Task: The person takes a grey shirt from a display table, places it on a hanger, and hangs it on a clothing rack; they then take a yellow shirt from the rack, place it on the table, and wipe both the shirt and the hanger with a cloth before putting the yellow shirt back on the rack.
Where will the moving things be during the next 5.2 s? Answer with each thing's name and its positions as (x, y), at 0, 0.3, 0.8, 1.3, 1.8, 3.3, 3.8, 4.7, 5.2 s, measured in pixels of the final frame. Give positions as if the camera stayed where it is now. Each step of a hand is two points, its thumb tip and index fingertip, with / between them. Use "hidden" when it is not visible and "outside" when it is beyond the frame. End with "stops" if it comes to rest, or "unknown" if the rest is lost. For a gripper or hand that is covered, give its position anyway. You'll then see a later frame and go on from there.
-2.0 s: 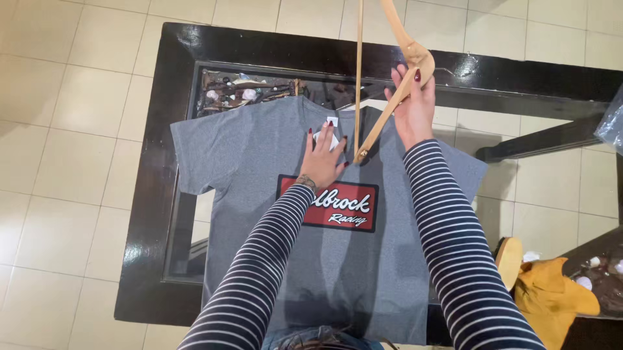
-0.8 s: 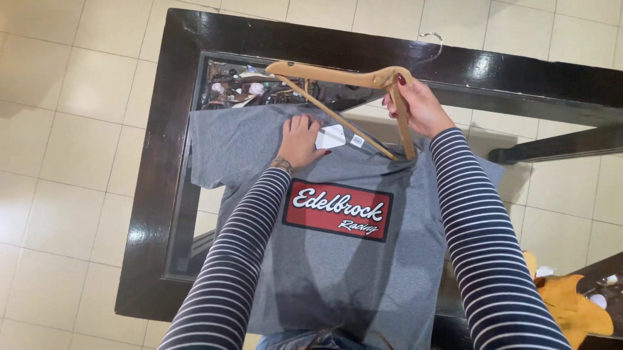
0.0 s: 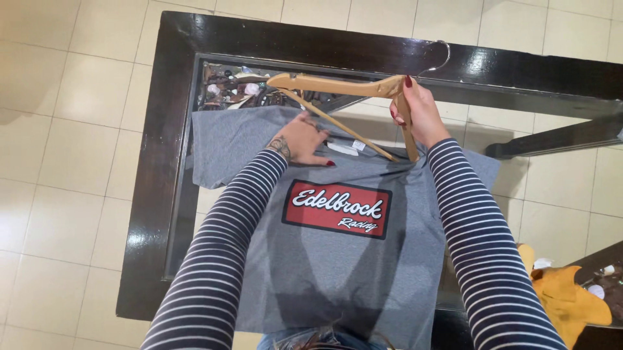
grey T-shirt with red logo: (338, 219) (338, 220) (332, 226) (326, 237) (326, 245) outside outside outside outside
wooden hanger: (385, 91) (386, 95) (387, 87) (378, 126) (390, 159) (306, 339) (300, 343) outside outside
left hand: (331, 164)/(327, 132) (302, 147)/(298, 129) (306, 141)/(311, 134) (287, 149)/(296, 144) (286, 178)/(289, 169) (131, 338)/(151, 329) outside outside outside
right hand: (407, 76)/(389, 86) (408, 80)/(391, 94) (384, 101)/(386, 85) (392, 131)/(386, 120) (407, 169)/(400, 159) outside (418, 320)/(419, 310) outside outside/(349, 333)

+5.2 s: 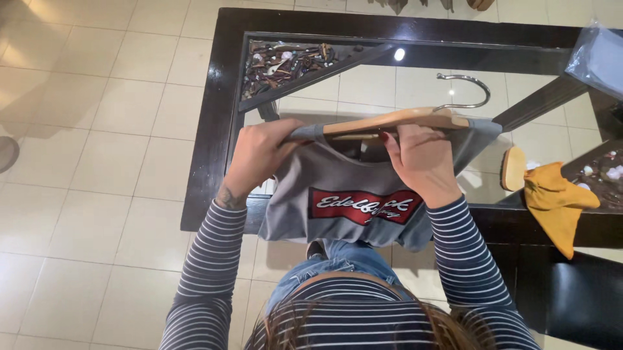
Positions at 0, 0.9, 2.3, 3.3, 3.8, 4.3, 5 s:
grey T-shirt with red logo: (358, 202) (362, 198) (381, 239) outside outside outside outside
wooden hanger: (414, 118) (411, 106) (469, 174) outside outside outside outside
left hand: (300, 139)/(305, 129) (302, 132)/(305, 122) (303, 194)/(278, 199) outside outside outside outside
right hand: (387, 139)/(401, 130) (393, 118)/(392, 101) (527, 233)/(538, 238) outside outside outside outside

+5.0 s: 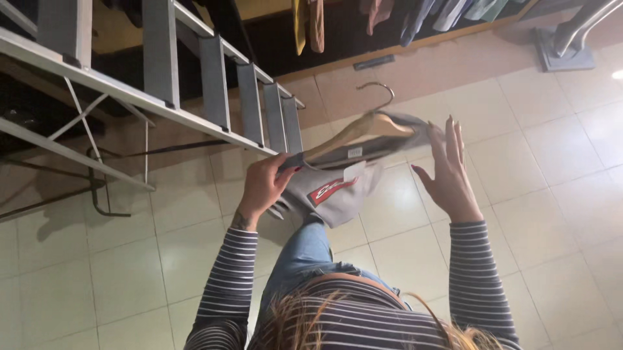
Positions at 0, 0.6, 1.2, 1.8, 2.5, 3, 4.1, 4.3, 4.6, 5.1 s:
grey T-shirt with red logo: (336, 188) (345, 58) outside outside outside outside outside outside outside outside
wooden hanger: (368, 125) (344, 2) outside outside outside outside outside outside outside outside
left hand: (294, 161)/(292, 156) (304, 8)/outside outside outside outside outside outside outside outside outside
right hand: (411, 167)/(425, 125) (397, 51)/(391, 41) outside outside outside outside outside outside outside outside

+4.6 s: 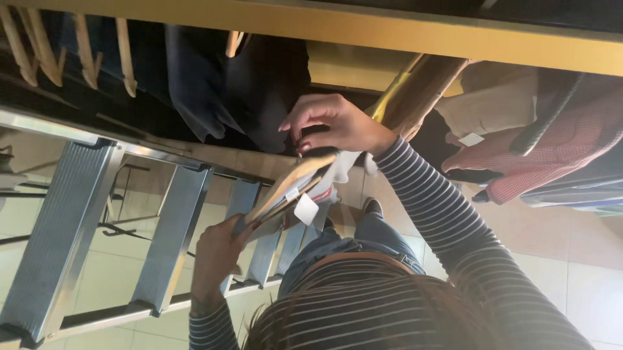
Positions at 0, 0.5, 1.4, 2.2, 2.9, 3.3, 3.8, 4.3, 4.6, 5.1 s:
grey T-shirt with red logo: (311, 194) (306, 172) (340, 90) (351, 112) (337, 119) (337, 115) (346, 114) stops
wooden hanger: (304, 168) (285, 128) (335, 69) (344, 66) (351, 65) (356, 62) stops
yellow T-shirt: (392, 90) (392, 90) (392, 90) (391, 122) (388, 122) (397, 112) (402, 149) (427, 212) (422, 217) (388, 198)
wooden hanger: hidden hidden (422, 74) (426, 78) (428, 71) (426, 88) (423, 109) (470, 164) (451, 180) (435, 158)
left hand: (260, 229)/(252, 233) (279, 194)/(271, 195) (338, 90)/(328, 85) (360, 96)/(336, 74) (341, 146)/(319, 128) (334, 157)/(324, 147) (331, 167)/(332, 160) (386, 166)/(398, 139) (384, 181)/(394, 157) (362, 182)/(366, 183)
right hand: (301, 153)/(293, 143) (315, 101)/(312, 85) (392, 120)/(411, 87) (402, 86)/(435, 57) (424, 79)/(434, 59) (418, 80)/(425, 64) (428, 139)/(435, 132) (474, 221)/(472, 205) (480, 238)/(464, 215) (478, 191)/(468, 180)

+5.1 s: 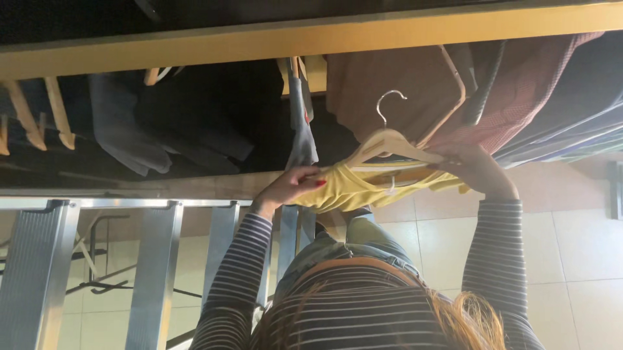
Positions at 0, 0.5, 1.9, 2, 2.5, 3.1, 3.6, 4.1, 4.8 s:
yellow T-shirt: (365, 190) (337, 183) outside outside outside outside outside outside outside
wooden hanger: (386, 142) (353, 135) outside outside outside outside outside hidden outside
left hand: (324, 180)/(332, 181) (303, 197)/(307, 200) outside outside outside outside outside unknown
right hand: (437, 165)/(426, 156) (413, 150)/(422, 132) (259, 271)/(234, 264) (238, 348)/outside outside outside outside outside outside

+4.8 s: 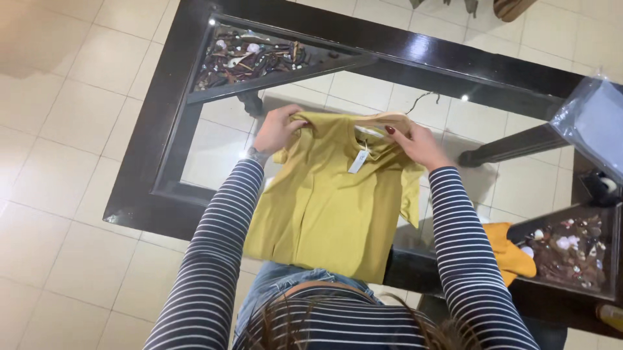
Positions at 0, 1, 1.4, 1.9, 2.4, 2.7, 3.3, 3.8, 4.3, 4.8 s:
yellow T-shirt: (331, 199) (336, 182) (319, 194) (320, 196) (322, 194) (327, 193) (333, 200) (305, 206) (271, 211) (250, 224)
wooden hanger: (391, 121) (411, 113) (497, 95) (519, 164) (521, 175) (507, 177) (487, 181) stops
left hand: (307, 122)/(309, 114) (268, 113)/(273, 107) (267, 118)/(269, 119) (269, 122)/(264, 128) (270, 120)/(263, 127) (276, 115)/(271, 120) (295, 125)/(299, 126) (236, 145)/(240, 143) (197, 135)/(203, 133) (152, 132)/(144, 133)
right hand: (387, 129)/(395, 129) (416, 119)/(418, 113) (489, 97)/(493, 91) (532, 163)/(528, 162) (517, 181)/(525, 178) (511, 182)/(513, 180) (381, 149)/(380, 143) (395, 172)/(379, 156) (369, 239)/(363, 220) (360, 275)/(355, 252)

